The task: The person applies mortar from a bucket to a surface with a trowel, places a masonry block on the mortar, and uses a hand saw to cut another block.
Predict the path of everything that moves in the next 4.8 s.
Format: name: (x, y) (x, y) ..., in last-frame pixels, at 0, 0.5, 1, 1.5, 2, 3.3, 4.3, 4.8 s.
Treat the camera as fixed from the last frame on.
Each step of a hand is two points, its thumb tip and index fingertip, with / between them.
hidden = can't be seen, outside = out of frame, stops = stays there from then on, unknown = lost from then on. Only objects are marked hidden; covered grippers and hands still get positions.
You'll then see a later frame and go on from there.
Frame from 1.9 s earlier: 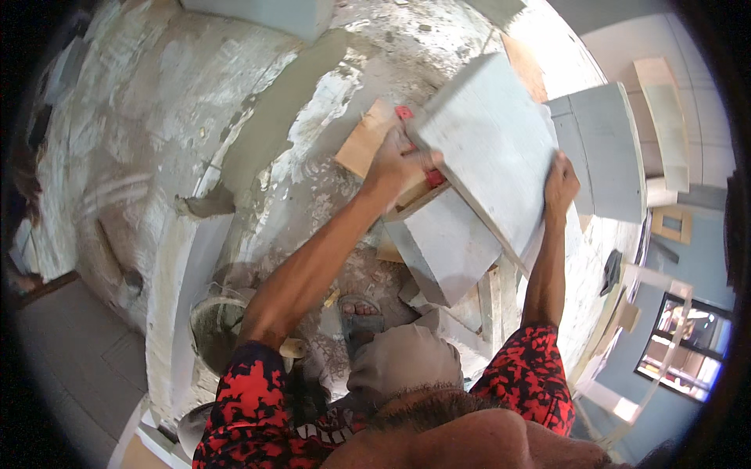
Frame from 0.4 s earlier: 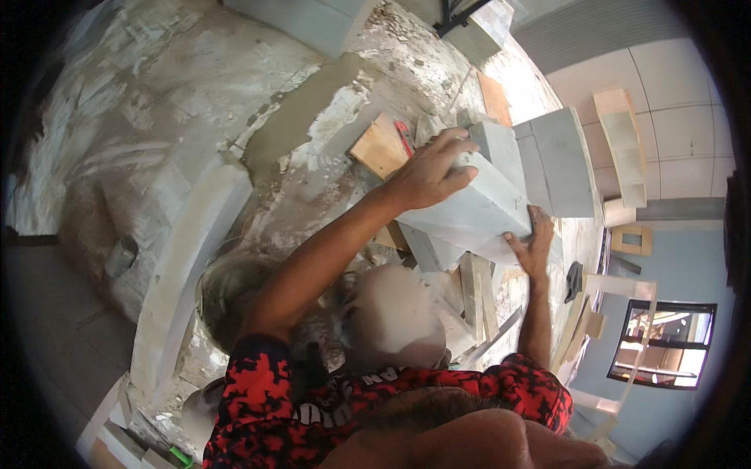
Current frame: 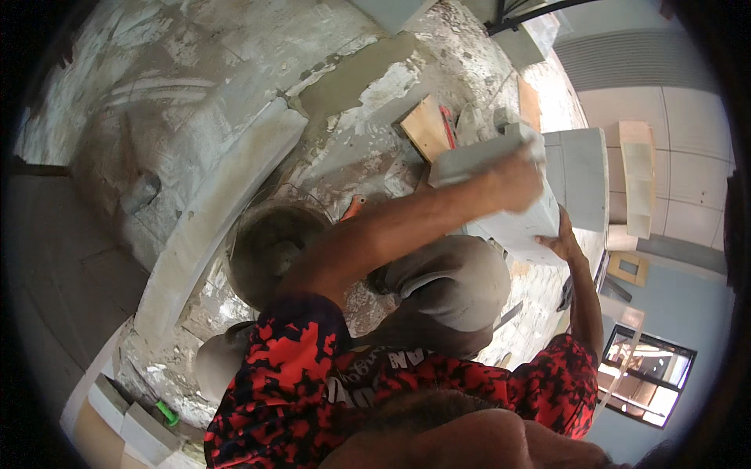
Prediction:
large white masonry block: (499, 197) (512, 204) (480, 98) (427, 111) (411, 123) (418, 138) stops
mortar bucket: (272, 252) (272, 252) (272, 252) (272, 252) (272, 252) (272, 252) (318, 243) (306, 243)
wooden-handled trowel: (326, 266) (326, 266) (326, 266) (326, 266) (326, 266) (295, 256) (355, 247) (355, 255)
left hand: (527, 195)/(529, 186) (511, 183)/(527, 164) (440, 121)/(456, 68) (399, 153)/(413, 111) (408, 164)/(415, 149) (252, 287)/(233, 283) (292, 250)/(285, 223) (260, 259)/(253, 235)
right hand: (537, 243)/(556, 203) (546, 253)/(554, 213) (547, 109)/(538, 72) (490, 101)/(476, 68) (473, 126)/(471, 98) (333, 264)/(320, 254) (391, 244)/(385, 228) (379, 246)/(374, 244)

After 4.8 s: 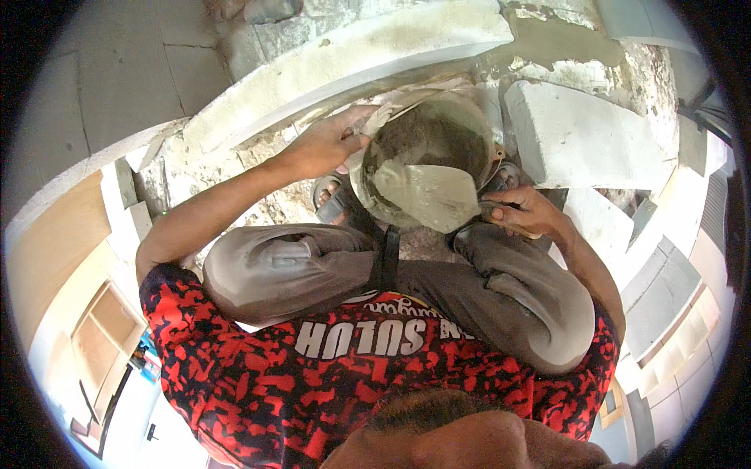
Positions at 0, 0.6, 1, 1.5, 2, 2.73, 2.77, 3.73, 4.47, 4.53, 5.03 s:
mortar bucket: (425, 156) (419, 154) (426, 152) (440, 145) (433, 143) (423, 125) (424, 121) (401, 82) (388, 97) (390, 96) (399, 98)
wooden-handled trowel: (464, 204) (655, 119) (637, 89) (626, 68) (620, 70) (656, 75) (654, 75) (635, 58) (626, 87) (628, 92) (628, 102)
left hand: (366, 139)/(373, 111) (309, 129)/(318, 101) (312, 131)/(317, 111) (316, 129)/(324, 108) (314, 130)/(323, 111) (316, 143)/(322, 118) (318, 144)/(324, 120) (326, 138)/(335, 124) (321, 152)/(325, 158) stops
right hand: (493, 214)/(485, 206) (634, 139)/(625, 126) (627, 93)/(619, 97) (602, 62)/(607, 70) (607, 69)/(606, 74) (645, 76)/(644, 81) (643, 78)/(642, 82) (634, 52)/(636, 55) (621, 85)/(622, 87) (623, 110)/(624, 111) (624, 125)/(621, 127)

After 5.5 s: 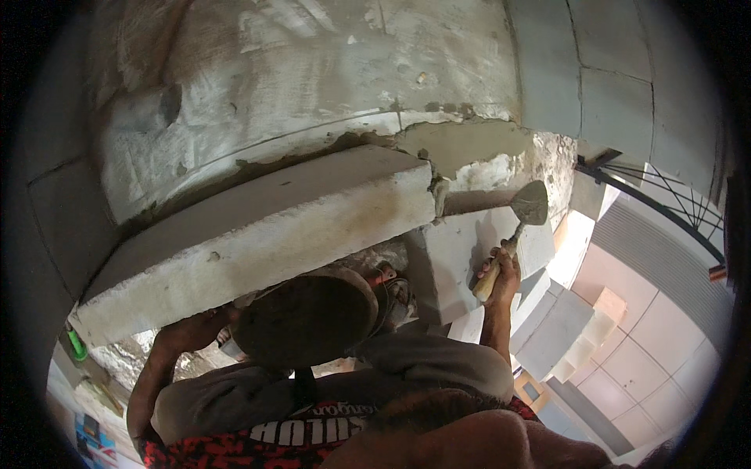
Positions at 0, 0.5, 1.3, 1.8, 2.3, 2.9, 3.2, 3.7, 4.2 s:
mortar bucket: (307, 317) (304, 315) (304, 323) (332, 338) (348, 339) (319, 331) (302, 324) (309, 325) (309, 318)
wooden-handled trowel: (516, 234) (502, 254) (371, 358) (371, 309) (367, 344) (341, 346) (344, 339) (347, 342) (347, 327)
left hand: (234, 317)/(231, 305) (226, 307)/(229, 305) (238, 294)/(237, 275) (294, 327)/(296, 301) (310, 331)/(301, 315) (255, 316)/(253, 294) (251, 317)/(252, 294) (250, 316)/(261, 304) (231, 307)/(245, 292)
right hand: (504, 249)/(502, 243) (483, 278)/(488, 271) (425, 366)/(420, 339) (408, 331)/(406, 303) (396, 361)/(395, 338) (377, 358)/(374, 329) (380, 346)/(370, 331) (377, 342)/(370, 323) (376, 333)/(368, 320)

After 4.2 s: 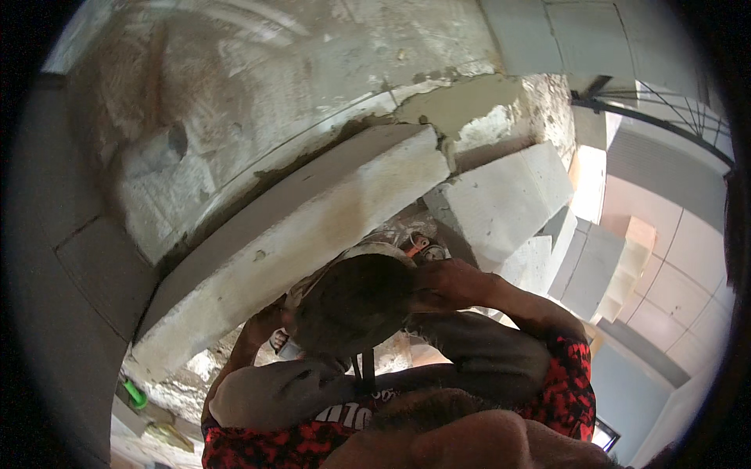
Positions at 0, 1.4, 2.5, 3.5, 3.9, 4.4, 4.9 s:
mortar bucket: (356, 301) (356, 297) (358, 300) (372, 294) stops
wooden-handled trowel: (393, 299) (411, 303) stops
hand saw with teal handle: hidden (475, 385) (486, 394) (634, 194) (624, 156) (603, 139) (615, 154)
left hand: (280, 310)/(290, 293) (259, 278)/(254, 283) (279, 298)/(270, 274) (553, 168)/(546, 142) (575, 130)/(551, 104) (556, 121)/(534, 99) (553, 140)/(541, 121)
right hand: (422, 299)/(412, 289) (419, 337)/(415, 329) (485, 390)/(480, 386) (547, 173)/(552, 157) (523, 188)/(534, 174) (526, 197)/(535, 183) (553, 163)/(545, 145)

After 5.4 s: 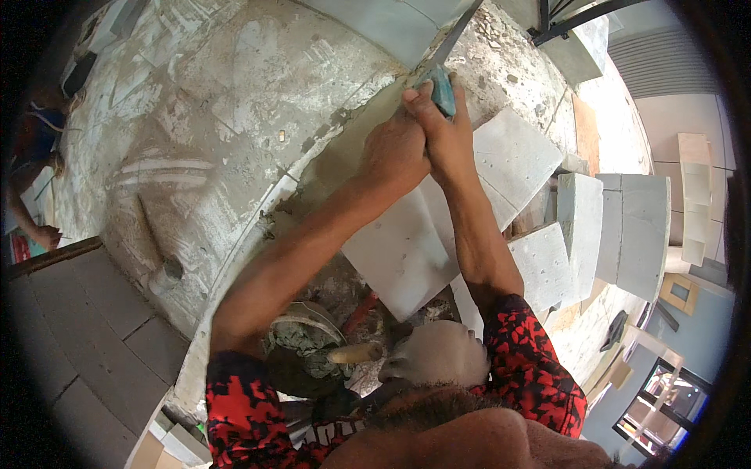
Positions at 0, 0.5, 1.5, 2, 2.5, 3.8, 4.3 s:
hand saw with teal handle: (440, 68) (372, 61) (335, 101) (344, 87) (343, 106) (339, 80) (346, 104)
left hand: (431, 135)/(422, 89) (436, 130)/(426, 91) (435, 130)/(435, 108) (436, 117)/(432, 103) (438, 128)/(438, 119) (406, 118)/(405, 107) (428, 133)/(426, 122)
right hand: (411, 92)/(431, 81) (422, 94)/(438, 69) (423, 78)/(426, 64) (423, 75)/(425, 60) (427, 87)/(427, 70) (389, 80)/(407, 68) (411, 99)/(419, 80)

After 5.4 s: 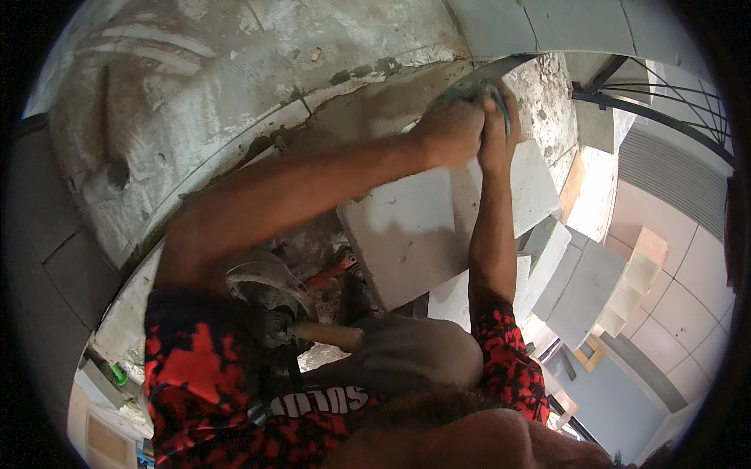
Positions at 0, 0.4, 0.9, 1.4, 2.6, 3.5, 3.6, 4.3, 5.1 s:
hand saw with teal handle: (481, 82) (478, 73) (477, 80) (477, 81) (475, 87) (476, 81) (475, 81) (464, 93) (461, 87)
left hand: (476, 132)/(474, 114) (474, 124)/(473, 107) (468, 133)/(466, 127) (465, 128)/(465, 111) (474, 140)/(468, 119) (473, 128)/(470, 101) (470, 132)/(466, 104) (456, 140)/(457, 98) (454, 142)/(454, 110)
right hand: (484, 93)/(493, 78) (487, 87)/(489, 73) (481, 97)/(486, 80) (482, 94)/(484, 77) (483, 105)/(484, 86) (482, 96)/(481, 78) (480, 103)/(479, 83) (466, 109)/(473, 88) (465, 118)/(470, 91)

